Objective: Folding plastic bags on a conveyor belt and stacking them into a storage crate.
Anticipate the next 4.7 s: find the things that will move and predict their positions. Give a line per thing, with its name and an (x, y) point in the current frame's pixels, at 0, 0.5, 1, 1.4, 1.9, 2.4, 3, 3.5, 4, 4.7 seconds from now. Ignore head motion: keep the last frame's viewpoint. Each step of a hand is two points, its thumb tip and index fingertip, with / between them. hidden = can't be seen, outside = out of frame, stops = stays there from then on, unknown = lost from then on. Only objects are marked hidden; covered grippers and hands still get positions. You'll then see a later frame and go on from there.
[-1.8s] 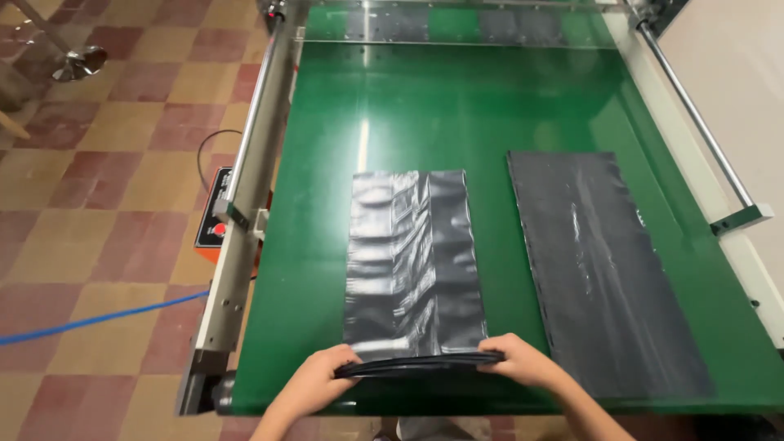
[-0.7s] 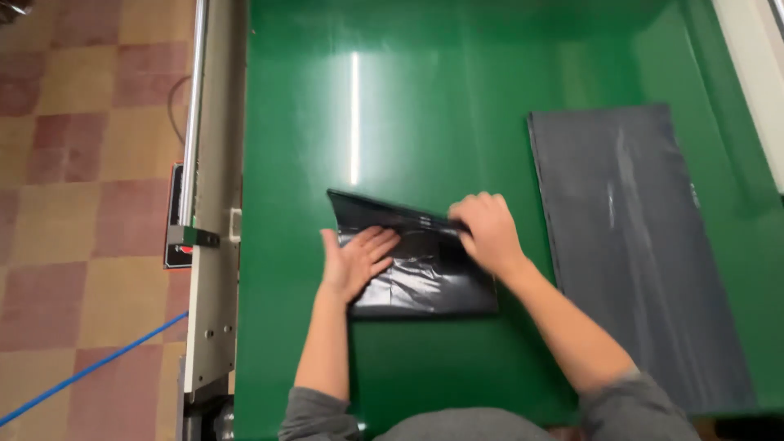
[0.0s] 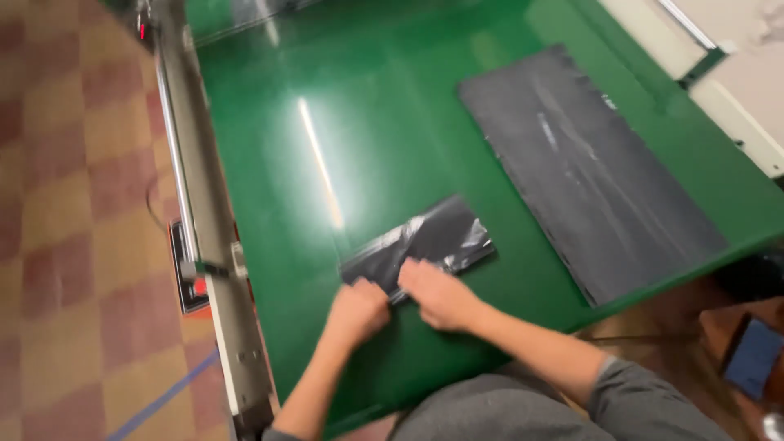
glossy black plastic bag stack: (416, 249) (435, 256) (438, 254) (434, 251) (434, 251) (434, 251) (434, 251) (434, 251) (434, 251) (455, 260)
dark grey plastic bag stack: (586, 172) (586, 172) (586, 172) (577, 160) (586, 168) (551, 170) (567, 185) (592, 180) (613, 180) (456, 240)
left hand: (381, 309)/(377, 306) (418, 246)/(405, 249) (536, 288)/(525, 242) (575, 273)/(587, 264) (535, 183)/(533, 186) (494, 137)/(474, 133) (475, 175)/(494, 178) (556, 234)/(551, 231) (588, 166)/(566, 166) (434, 228)/(417, 224)
right hand: (424, 303)/(404, 279) (467, 264)/(455, 260) (576, 295)/(577, 274) (666, 275)/(664, 219) (658, 147)/(656, 137) (561, 114)/(559, 93) (634, 189)/(627, 180) (585, 241)/(573, 212) (628, 202)/(620, 201) (479, 255)/(476, 244)

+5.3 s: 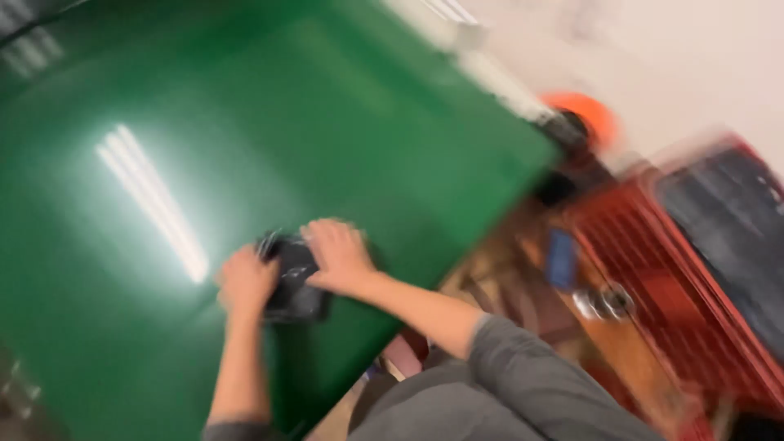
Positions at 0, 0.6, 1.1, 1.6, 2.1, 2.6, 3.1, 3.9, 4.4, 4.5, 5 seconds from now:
glossy black plastic bag stack: (294, 288) (588, 280) hidden hidden hidden hidden hidden hidden hidden hidden hidden
dark grey plastic bag stack: (296, 274) (621, 276) outside outside outside hidden hidden hidden hidden hidden hidden
glossy black plastic bag stack: hidden hidden hidden hidden hidden (85, 182) (85, 182) (209, 363) (178, 338) (188, 338) (207, 269)
left hand: (275, 260)/(258, 259) (605, 267)/(622, 242) outside outside outside (463, 395)/(446, 373) outside/(328, 438) outside/(255, 414) (289, 431)/(249, 413) outside/(254, 427) (114, 269)/(106, 269)
right hand: (310, 281)/(307, 225) (617, 280)/(623, 254) outside outside outside (474, 381)/(462, 348) (388, 404)/(360, 373) (366, 358)/(330, 334) (328, 328)/(326, 318) (340, 334)/(336, 325) (246, 195)/(237, 187)

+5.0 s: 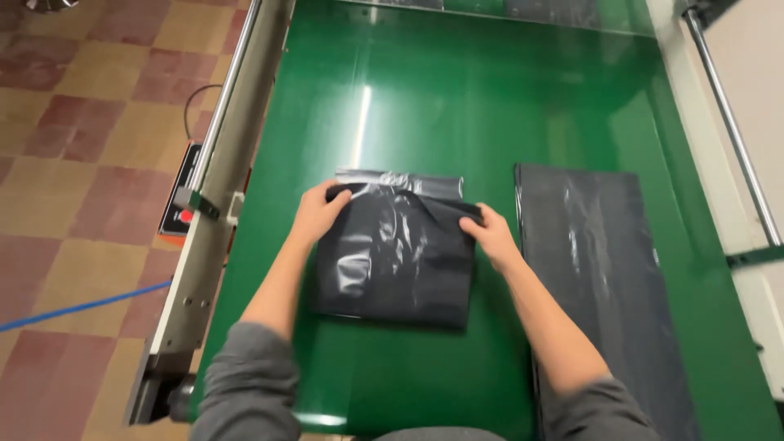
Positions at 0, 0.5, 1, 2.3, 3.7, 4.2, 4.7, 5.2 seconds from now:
glossy black plastic bag stack: (396, 251) (400, 237) (382, 269) (416, 304) stops
dark grey plastic bag stack: (600, 294) (600, 294) (600, 294) (600, 294) (533, 296) (547, 317) (545, 317) (557, 330)
left hand: (348, 194)/(342, 188) (364, 182)/(352, 167) (297, 224)/(345, 236) (395, 282)/(375, 279) (501, 219)/(488, 217) (485, 260)/(521, 270) (530, 361)/(527, 331) (579, 303)/(563, 332)
right hand: (462, 223)/(461, 211) (436, 198)/(443, 181) (435, 303)/(431, 295) (431, 337)/(430, 328) (592, 233)/(599, 219) (631, 281)/(635, 273) (622, 359)/(621, 345) (569, 382)/(563, 373)

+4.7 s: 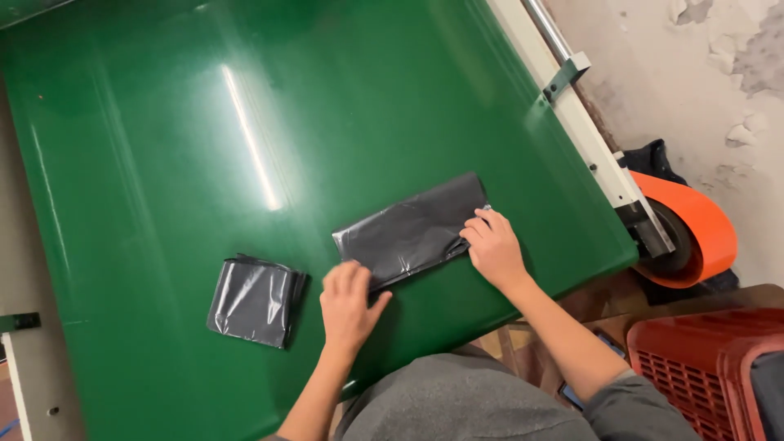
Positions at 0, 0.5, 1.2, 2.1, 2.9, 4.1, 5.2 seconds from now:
glossy black plastic bag stack: (256, 301) (256, 301) (256, 301) (272, 305) outside hidden hidden
dark grey plastic bag stack: (414, 233) (447, 232) (477, 223) (286, 281) outside outside hidden
left hand: (385, 293)/(367, 270) (428, 207)/(430, 240) (444, 227)/(429, 223) (257, 272)/(233, 261) outside outside (286, 413)/(248, 375)
right hand: (472, 244)/(464, 233) (454, 281)/(448, 275) (494, 227)/(491, 223) (284, 278)/(283, 256) outside outside (309, 411)/(287, 361)

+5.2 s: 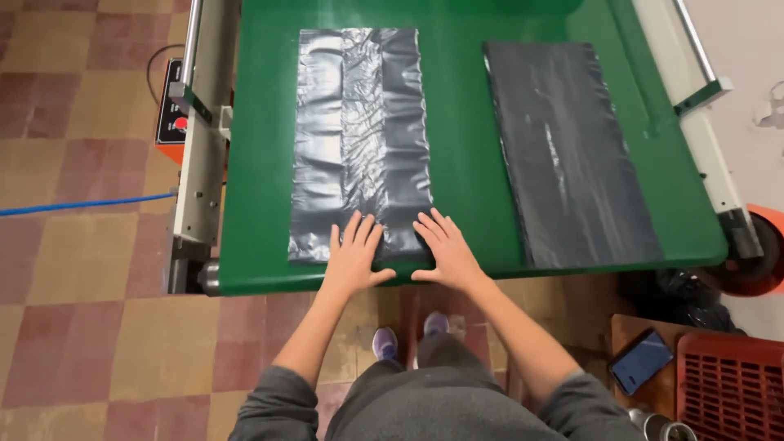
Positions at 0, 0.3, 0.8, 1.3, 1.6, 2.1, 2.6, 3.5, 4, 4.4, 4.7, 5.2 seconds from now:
glossy black plastic bag stack: (361, 145) (360, 143) (388, 162) (384, 149) (386, 149) (381, 160) (386, 159) (413, 174) (405, 170) stops
dark grey plastic bag stack: (566, 149) (566, 149) (566, 149) (566, 149) (566, 149) (566, 149) (566, 149) (566, 149) (547, 155) (530, 161) (512, 167) (529, 172)
left hand: (390, 272)/(376, 225) (387, 265)/(377, 229) (330, 246)/(330, 237) (327, 94)/(314, 90) (334, 86)/(318, 82) (282, 125)/(329, 135) (335, 193)/(337, 183) (422, 171)/(410, 141) (532, 252)/(543, 243) (510, 106)/(504, 107) (483, 88)/(471, 88) (470, 115)/(496, 124)
right hand: (413, 276)/(416, 224) (417, 259)/(410, 223) (462, 242)/(456, 227) (427, 84)/(432, 77) (412, 91)/(416, 73) (425, 150)/(424, 139) (405, 186)/(396, 163) (472, 229)/(467, 221) (635, 261)/(618, 225) (613, 111)/(615, 104) (562, 88)/(565, 79) (585, 107)/(590, 99)

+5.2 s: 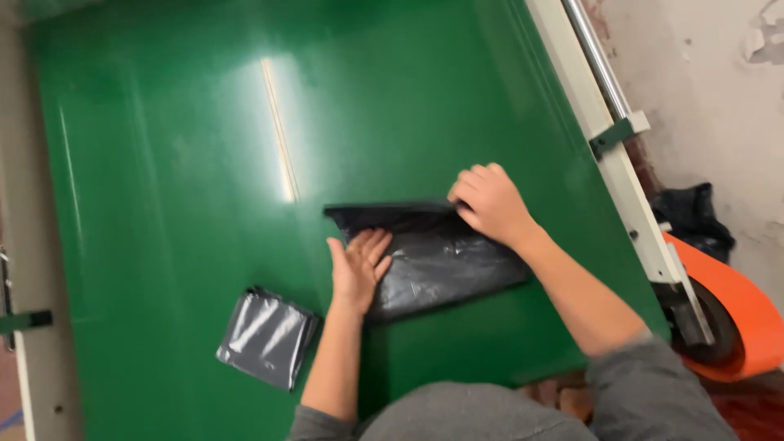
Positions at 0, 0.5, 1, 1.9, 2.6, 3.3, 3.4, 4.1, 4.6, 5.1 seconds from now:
glossy black plastic bag stack: (267, 338) (267, 338) (267, 338) (267, 338) (266, 353) outside outside hidden hidden hidden
dark grey plastic bag stack: (435, 257) (430, 269) (466, 278) (402, 289) (292, 322) outside outside outside outside hidden
left hand: (329, 239)/(372, 228) (392, 331)/(377, 301) (453, 269)/(450, 287) (341, 346)/(323, 338) (268, 307)/(255, 302) outside outside outside outside outside
right hand: (457, 207)/(457, 200) (484, 303)/(475, 293) (471, 332)/(457, 321) (400, 315)/(410, 286) (277, 355)/(290, 297) outside outside outside outside outside

